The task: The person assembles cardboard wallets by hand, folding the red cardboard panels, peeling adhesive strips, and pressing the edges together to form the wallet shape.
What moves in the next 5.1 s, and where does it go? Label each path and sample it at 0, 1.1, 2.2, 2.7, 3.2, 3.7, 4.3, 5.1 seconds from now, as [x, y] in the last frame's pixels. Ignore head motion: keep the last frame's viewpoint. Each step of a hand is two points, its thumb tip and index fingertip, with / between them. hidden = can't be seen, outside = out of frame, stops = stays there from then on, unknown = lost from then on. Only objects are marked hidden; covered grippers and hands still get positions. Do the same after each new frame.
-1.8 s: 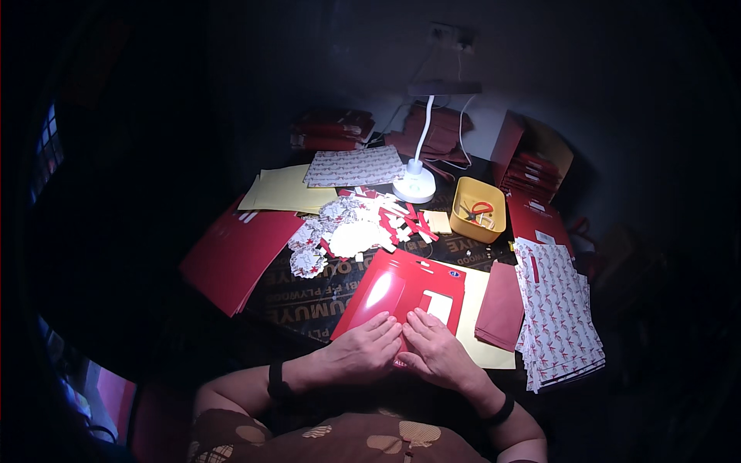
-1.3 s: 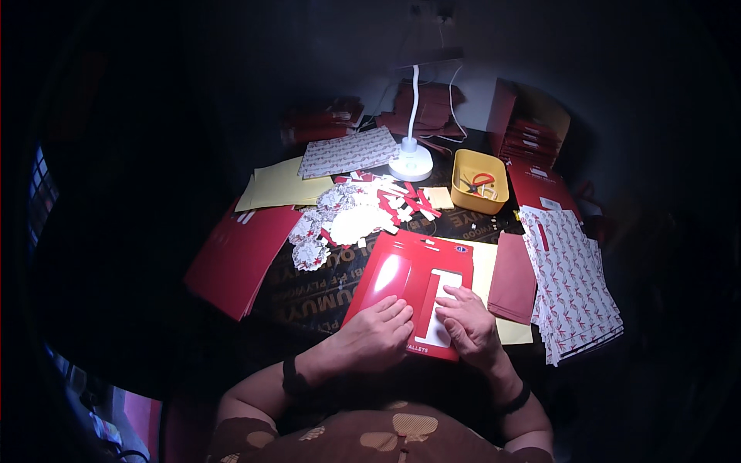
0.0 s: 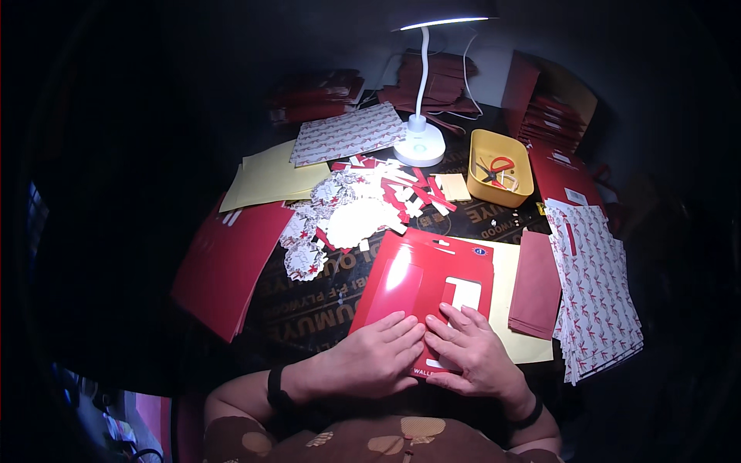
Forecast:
white scalloped paper disc: hidden hidden [331, 237] [333, 266] [314, 268] [315, 274] [326, 275] [314, 274]
left hand: [415, 369]/[419, 344] [392, 312]/[386, 311] [312, 188]/[321, 177] [371, 209]/[355, 167] [340, 194]/[347, 168] [346, 199]/[339, 181] [338, 297]/[316, 275] [325, 295]/[308, 270]

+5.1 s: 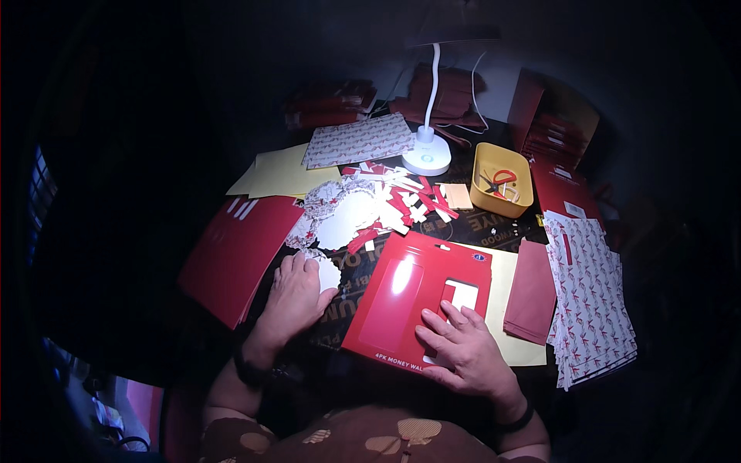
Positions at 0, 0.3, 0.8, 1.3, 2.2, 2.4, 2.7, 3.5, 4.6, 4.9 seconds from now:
white scalloped paper disc: [320, 273] [328, 280] [324, 302] [328, 316] [325, 192] hidden hidden hidden hidden hidden
left hand: [329, 294]/[314, 268] [329, 301]/[314, 259] [325, 353]/[331, 299] [312, 332]/[320, 319] [324, 200]/[317, 183] [358, 262]/[364, 232] [395, 334]/[406, 294] [415, 352]/[410, 303] [405, 359]/[418, 320] [409, 357]/[418, 318]

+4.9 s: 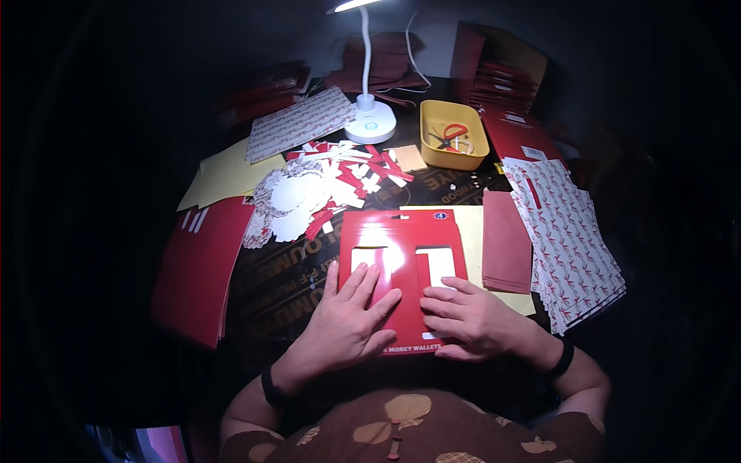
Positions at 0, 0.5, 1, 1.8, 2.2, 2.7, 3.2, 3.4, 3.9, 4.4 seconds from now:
red money wallet box with folded window panels: [403, 281] [405, 278] [404, 277] [405, 279] [406, 282] [387, 280] [216, 229] [218, 230] stops
left hand: [395, 334]/[394, 292] [398, 332]/[390, 291] [328, 249]/[322, 247] [328, 292]/[319, 293] [346, 323]/[340, 326] [322, 323]/[329, 313] [174, 261]/[186, 263] [172, 267]/[169, 275] [349, 302]/[355, 276] [404, 341]/[420, 311]
right hand: [439, 354]/[428, 321] [396, 332]/[389, 279] [394, 333]/[386, 282] [444, 307]/[459, 296] [454, 351]/[469, 334] [463, 372]/[462, 347] [460, 339]/[457, 315] [463, 336]/[460, 315] [505, 292]/[509, 270] [486, 288]/[479, 274]

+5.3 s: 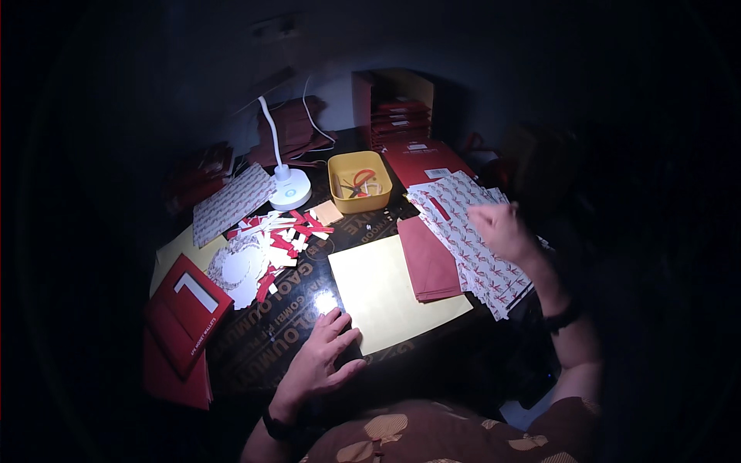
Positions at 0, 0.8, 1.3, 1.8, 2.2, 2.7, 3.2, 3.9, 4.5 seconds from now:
left hand: [363, 366]/[357, 337] [338, 366]/[346, 340] [336, 363]/[346, 342] [333, 358]/[342, 344] [333, 360]/[344, 344] [334, 357]/[344, 343] [336, 359]/[346, 342] [333, 357]/[344, 343] [329, 358]/[338, 346]
right hand: [469, 214]/[473, 218] [481, 169]/[481, 171] [463, 181]/[480, 171] [453, 178]/[473, 170] [445, 184]/[465, 174] [395, 194]/[415, 188] [403, 197]/[426, 186] [469, 171]/[475, 168] [462, 186]/[475, 182]

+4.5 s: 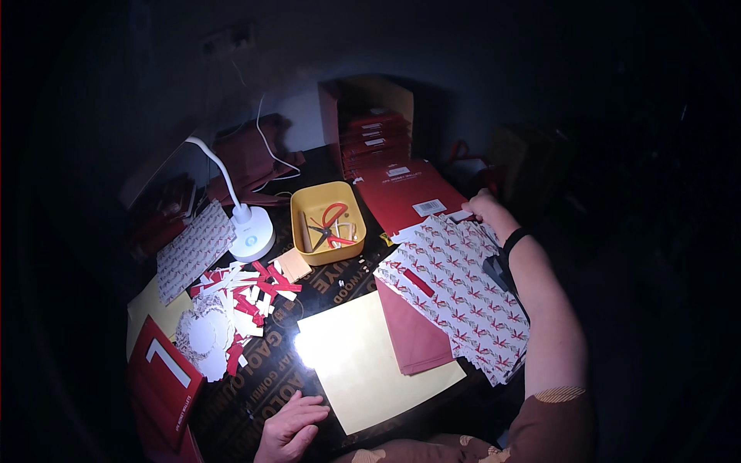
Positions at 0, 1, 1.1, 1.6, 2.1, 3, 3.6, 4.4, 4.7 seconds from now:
flat red money wallet carton with white flap: [411, 193] [489, 169] [476, 207] [364, 369] [328, 402] [351, 427] [328, 402] [330, 372] [331, 386]
left hand: [316, 427]/[324, 414] [318, 418]/[329, 407] [316, 417]/[327, 407] [253, 401]/[264, 386] [240, 414]/[247, 415] [289, 452]/[295, 442] [243, 434]/[257, 427] [219, 434]/[226, 430] [231, 437]/[228, 435]
right hand: [461, 208]/[476, 202] [560, 139]/[557, 134] [566, 147]/[569, 143] [429, 287]/[422, 288] [391, 353]/[371, 342] [431, 376]/[445, 377] [434, 372]/[426, 361] [418, 412]/[402, 420] [389, 424]/[373, 422]

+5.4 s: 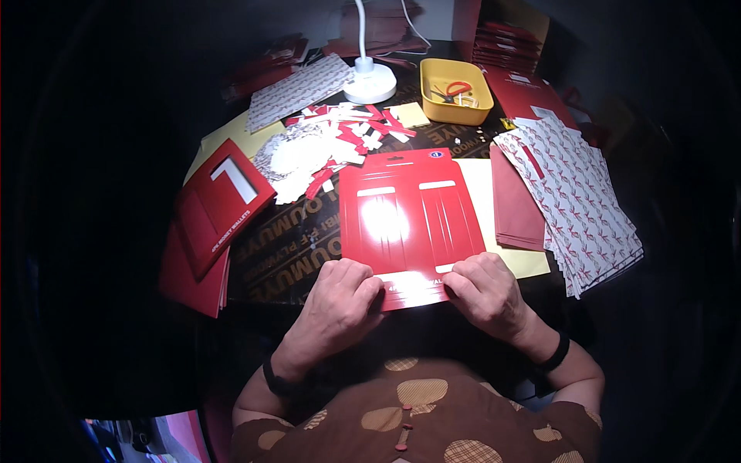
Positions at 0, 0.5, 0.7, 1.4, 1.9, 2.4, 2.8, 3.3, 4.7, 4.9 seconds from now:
left hand: [378, 307]/[382, 288] [386, 306]/[391, 296] [387, 306]/[389, 301] [386, 303]/[387, 299] [392, 300]/[392, 296] [379, 292]/[377, 290] [380, 290]/[375, 284] [370, 291]/[360, 286] [361, 292]/[357, 279] [361, 293]/[356, 279]
right hand: [454, 284]/[449, 278] [458, 294]/[454, 291] [458, 298]/[455, 292] [441, 303]/[441, 296] [450, 292]/[454, 287] [461, 277]/[468, 274] [464, 277]/[475, 277] [464, 278]/[479, 276] [391, 342]/[379, 297] [427, 342]/[424, 291]

